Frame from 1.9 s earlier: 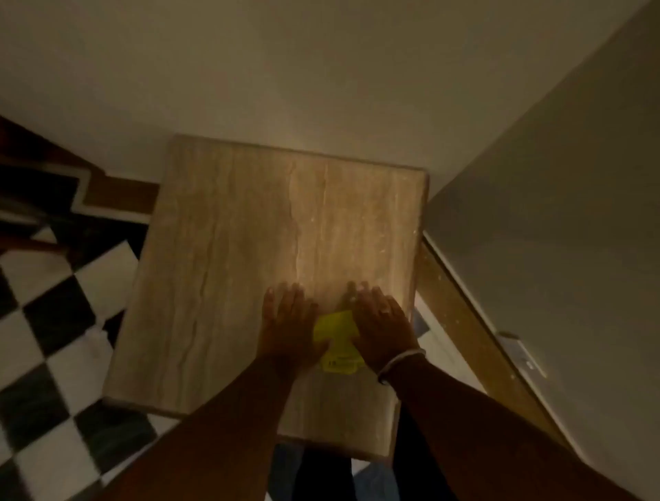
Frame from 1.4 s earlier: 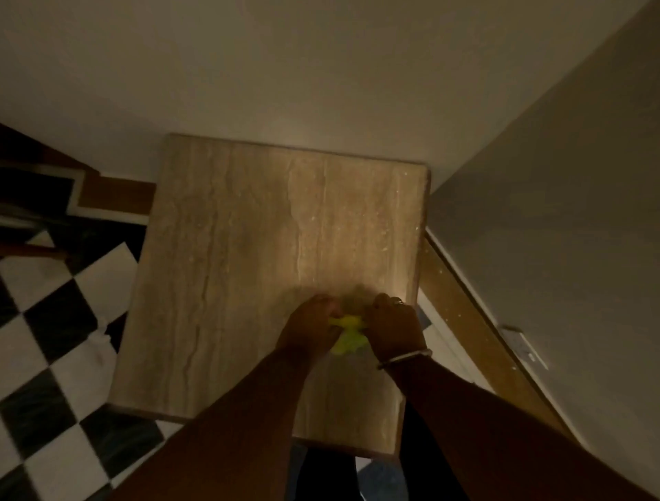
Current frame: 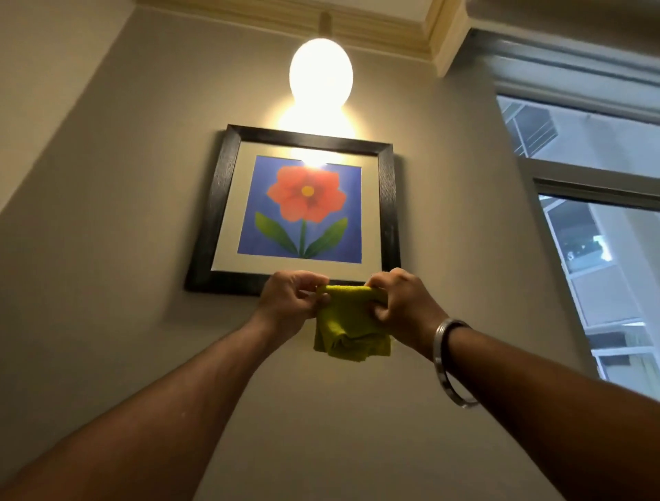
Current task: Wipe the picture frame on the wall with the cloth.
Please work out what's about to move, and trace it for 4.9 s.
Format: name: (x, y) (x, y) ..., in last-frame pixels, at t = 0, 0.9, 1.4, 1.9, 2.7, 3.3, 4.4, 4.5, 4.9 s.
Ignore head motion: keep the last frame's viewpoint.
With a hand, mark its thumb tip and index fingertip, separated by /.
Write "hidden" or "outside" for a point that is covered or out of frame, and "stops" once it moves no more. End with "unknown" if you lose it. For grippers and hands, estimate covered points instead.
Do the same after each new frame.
yellow cloth: (352, 321) (343, 287) (291, 285) (302, 287) (280, 280) (274, 279) (369, 198) (372, 237) (376, 194)
left hand: (329, 297)/(327, 280) (265, 271)/(259, 235) (239, 270)/(233, 233) (237, 272)/(236, 237) (241, 285)/(234, 243) (241, 285)/(236, 247) (244, 283)/(242, 249) stops
right hand: (370, 298)/(367, 288) (343, 295)/(340, 264) (284, 308)/(282, 280) (275, 315)/(289, 276) (262, 315)/(261, 271) (261, 303)/(254, 266) (361, 212)/(370, 185) (363, 245)/(369, 210) (367, 200)/(375, 172)

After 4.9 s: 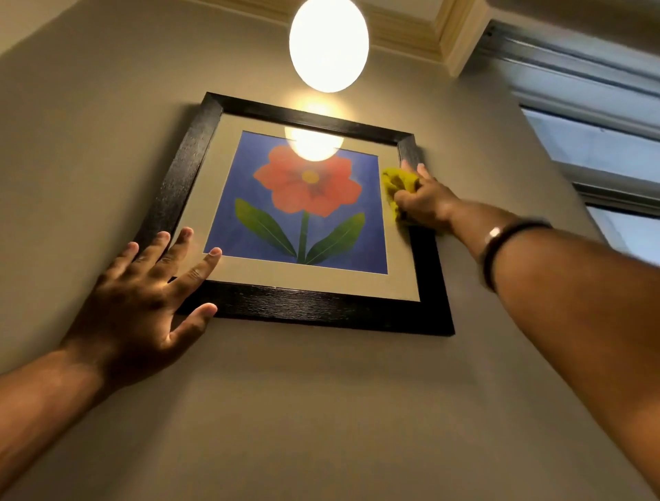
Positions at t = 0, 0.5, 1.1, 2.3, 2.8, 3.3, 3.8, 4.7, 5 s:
yellow cloth: (402, 187) (429, 313) (427, 295) (390, 319) (422, 326) (277, 305) (255, 264) (416, 280) (402, 164)
left hand: (212, 301)/(213, 250) (210, 303)/(214, 247) (210, 304)/(212, 249) (210, 306)/(213, 249) (211, 308)/(214, 252) (205, 309)/(198, 247) (205, 311)/(186, 244) stops
right hand: (392, 193)/(401, 159) (420, 320)/(424, 258) (422, 305)/(424, 268) (389, 354)/(394, 299) (390, 349)/(402, 295) (258, 318)/(260, 282) (239, 266)/(257, 251) (409, 304)/(404, 265) (400, 170)/(411, 159)

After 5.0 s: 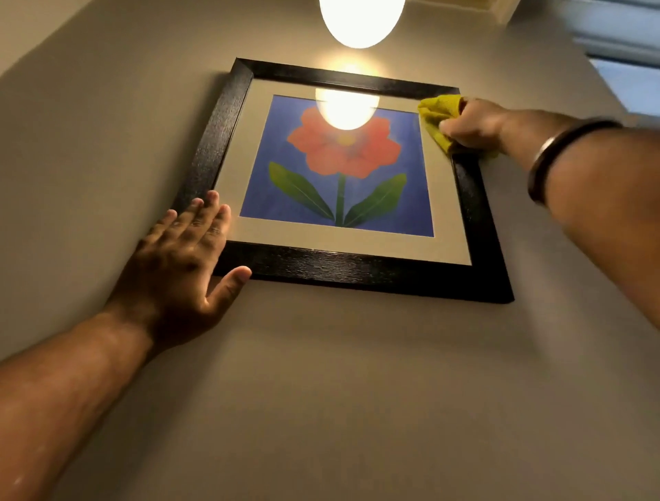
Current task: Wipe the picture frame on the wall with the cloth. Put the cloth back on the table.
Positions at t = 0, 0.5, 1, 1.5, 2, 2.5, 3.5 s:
yellow cloth: (445, 118) (450, 257) (445, 177) (481, 289) (207, 368) hidden hidden
left hand: (244, 269)/(224, 207) (241, 267)/(224, 210) (241, 270)/(232, 215) (243, 267)/(226, 212) (119, 321)/(139, 341) unknown
right hand: (444, 125)/(456, 113) (398, 272)/(395, 238) (454, 190)/(461, 158) (482, 326)/(473, 267) (245, 327)/(214, 301) unknown

